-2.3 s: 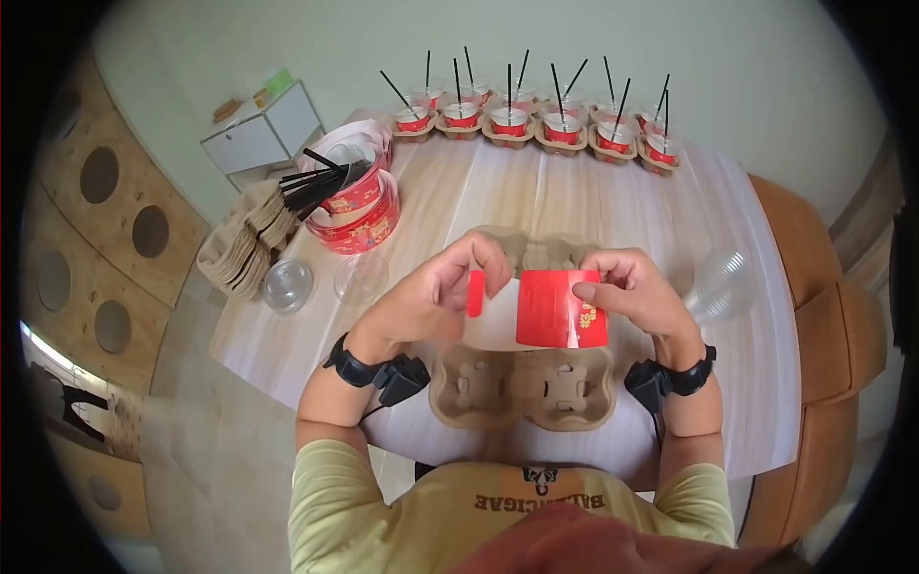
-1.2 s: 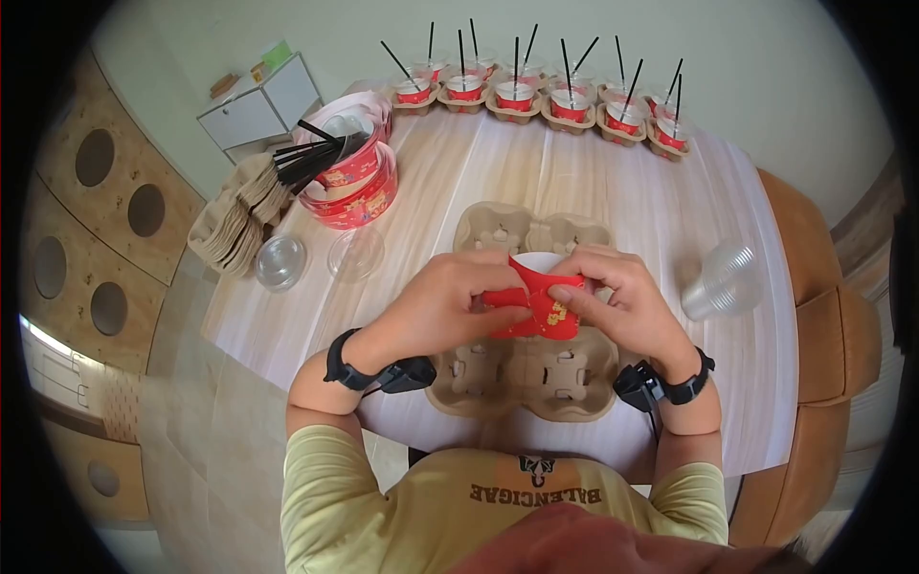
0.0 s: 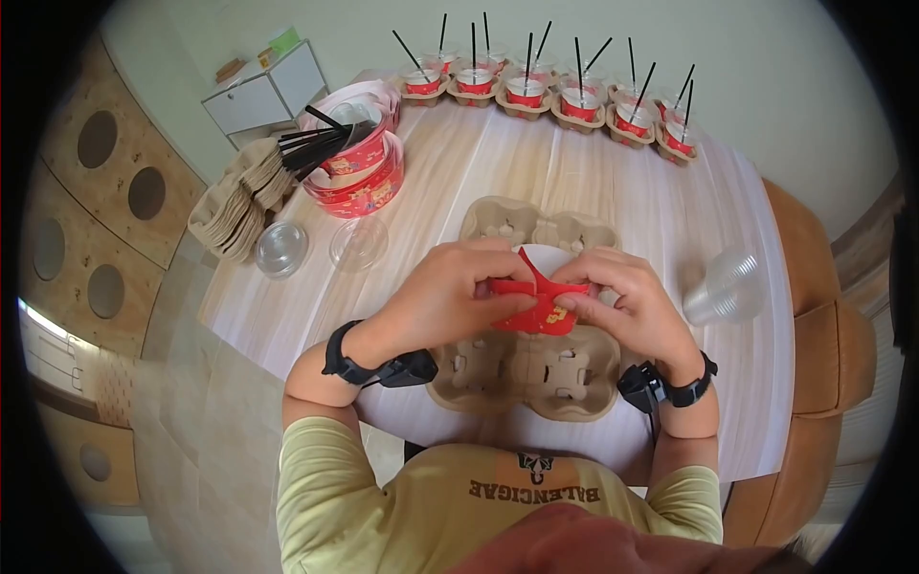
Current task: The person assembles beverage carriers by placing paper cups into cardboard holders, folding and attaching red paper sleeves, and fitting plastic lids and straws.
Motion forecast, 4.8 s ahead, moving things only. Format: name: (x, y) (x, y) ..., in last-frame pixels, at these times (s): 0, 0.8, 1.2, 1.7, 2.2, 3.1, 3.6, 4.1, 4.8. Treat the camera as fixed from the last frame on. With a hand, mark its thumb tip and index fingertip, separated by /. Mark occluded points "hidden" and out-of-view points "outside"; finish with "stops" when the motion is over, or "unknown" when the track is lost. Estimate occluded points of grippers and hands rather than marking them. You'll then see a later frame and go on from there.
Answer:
red paper cup sleeve: (540, 297) (524, 307) (513, 303) (564, 242) (508, 220) (524, 242) (522, 208) stops
red paper cup sleeve: hidden hidden hidden hidden hidden hidden hidden (353, 185) (596, 242)
cardboard two-cup holder: (538, 228) (538, 228) (538, 228) (541, 237) (543, 247) (543, 250) (552, 229) stops
left hand: (523, 305)/(524, 292) (518, 307)/(521, 297) (526, 299)/(516, 276) (522, 281)/(537, 216) (488, 190)/(489, 180) (513, 286)/(543, 224) (428, 205)/(420, 177) (393, 206)/(393, 200) (504, 225)/(498, 154)
right hand: (566, 298)/(562, 286) (557, 309)/(555, 292) (557, 295)/(557, 282) (626, 222)/(608, 229) (602, 228)/(602, 200) (604, 234)/(595, 218) (618, 224)/(616, 206) (585, 239)/(577, 213) (737, 221)/(716, 245)

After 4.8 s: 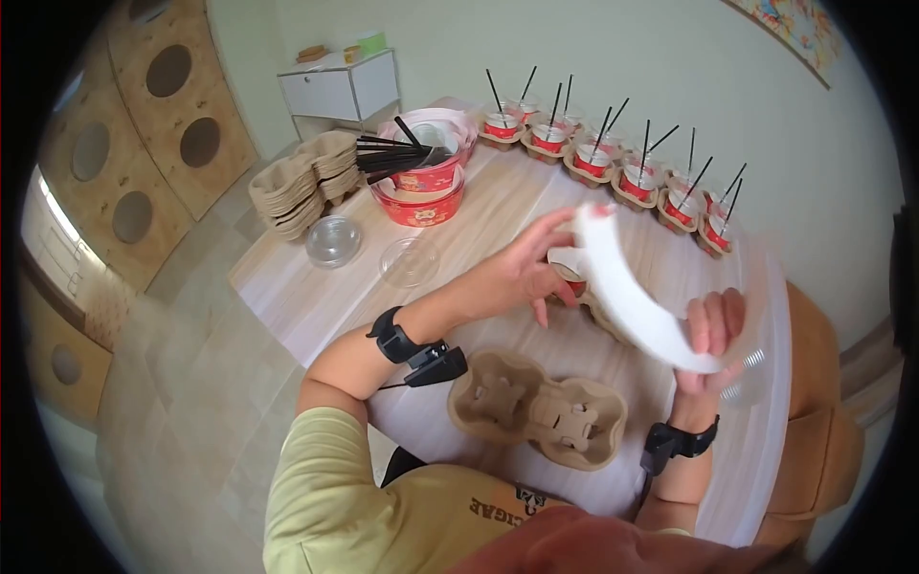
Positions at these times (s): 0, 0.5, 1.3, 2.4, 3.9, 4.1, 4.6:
red paper cup sleeve: (639, 309) (628, 347) (591, 343) (576, 348) (626, 320) (636, 293) (627, 304)
left hand: (571, 277)/(574, 215) (558, 277)/(580, 272) (564, 290)/(562, 296) (561, 345)/(570, 336) (614, 306)/(632, 291) (642, 264)/(646, 256) (619, 277)/(622, 271)
right hand: (754, 311)/(733, 329) (732, 311)/(702, 328) (626, 346)/(613, 344) (599, 345)/(596, 336) (670, 294)/(651, 294) (685, 284)/(674, 270) (654, 296)/(654, 288)

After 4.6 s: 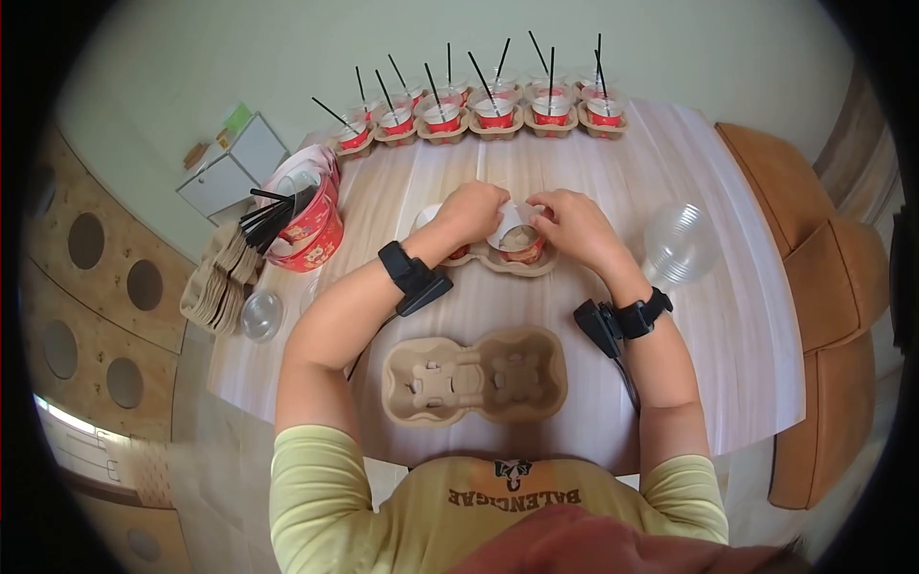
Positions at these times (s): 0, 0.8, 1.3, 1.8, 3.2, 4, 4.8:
clear plastic cup: hidden hidden hidden (672, 241) (435, 179) (440, 217) (440, 217)
left hand: (497, 215)/(499, 207) (516, 296)/(524, 224) (460, 274)/(466, 199) (428, 325)/(449, 297) (417, 293)/(434, 282) (419, 286)/(431, 278) (418, 283)/(431, 276)
right hand: (531, 216)/(532, 206) (538, 231)/(542, 232) (612, 199)/(613, 188) (680, 264)/(680, 261) (465, 213)/(459, 206) (577, 244)/(575, 213) (682, 265)/(683, 264)

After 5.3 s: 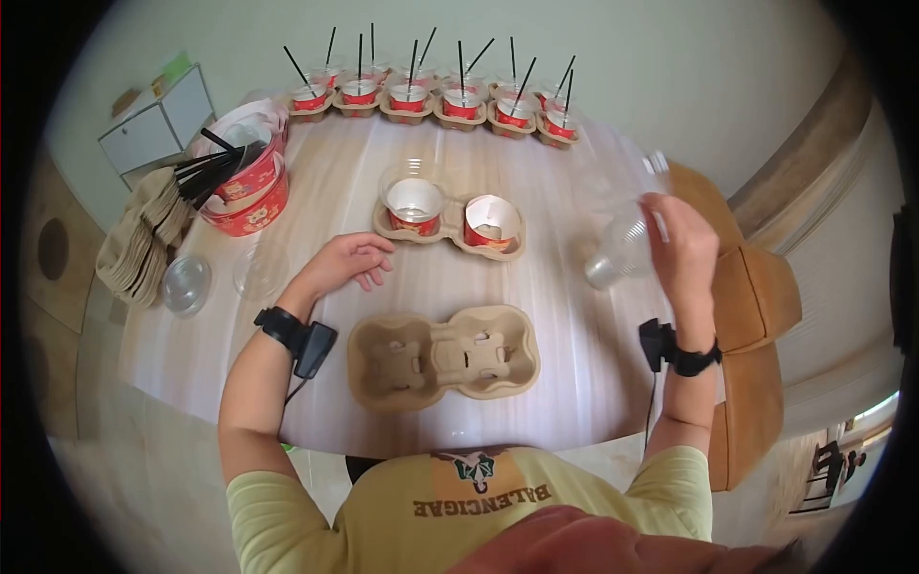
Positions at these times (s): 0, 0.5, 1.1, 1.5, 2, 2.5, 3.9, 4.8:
clear plastic cup: (626, 179) (514, 189) (491, 208) stops
clear plastic lid: (260, 270) (260, 270) (260, 270) (260, 270) (261, 269) (262, 269) (371, 173) (422, 181)
right hand: (648, 210)/(649, 209) (542, 218)/(531, 211) (508, 243)/(494, 228) (539, 204)/(532, 174) (533, 193)/(528, 173) (528, 204)/(509, 196) (519, 206)/(505, 198) (510, 215)/(501, 200)

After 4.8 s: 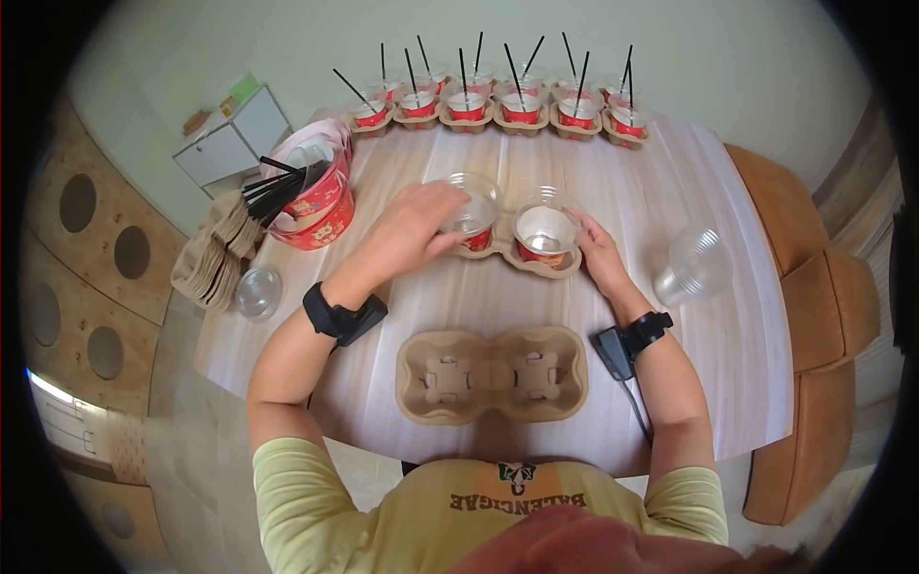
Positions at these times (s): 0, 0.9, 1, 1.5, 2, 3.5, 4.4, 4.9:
clear plastic lid: hidden hidden hidden hidden (257, 288) (546, 221) (540, 224) (550, 224)
left hand: (456, 242)/(470, 202) (467, 250)/(495, 184) (464, 243)/(497, 181) (304, 271)/(300, 250) (282, 327)/(270, 301) (513, 257)/(566, 241) (543, 279)/(573, 205) (545, 279)/(575, 207)

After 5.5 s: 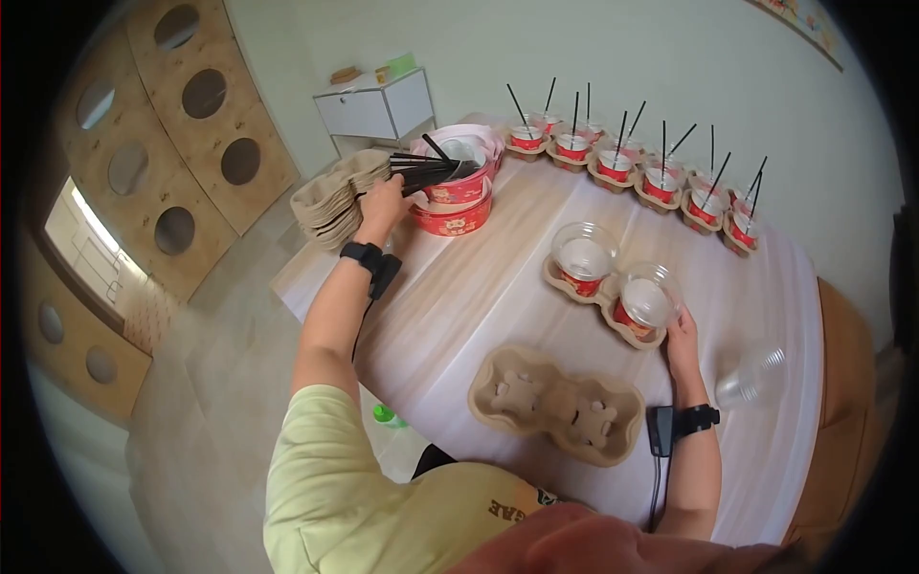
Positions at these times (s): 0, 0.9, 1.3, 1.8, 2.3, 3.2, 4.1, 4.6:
black straw: hidden (423, 157) (439, 139) (545, 209) (564, 202) (590, 233) stops
black straw: hidden hidden hidden hidden hidden hidden (425, 164) (400, 110)
left hand: (410, 197)/(398, 186) (396, 167)/(398, 170) (383, 151)/(391, 156) (489, 179)/(477, 190) (553, 163)/(536, 158) (408, 161)/(406, 156) (404, 187)/(399, 182) (390, 112)/(391, 112)

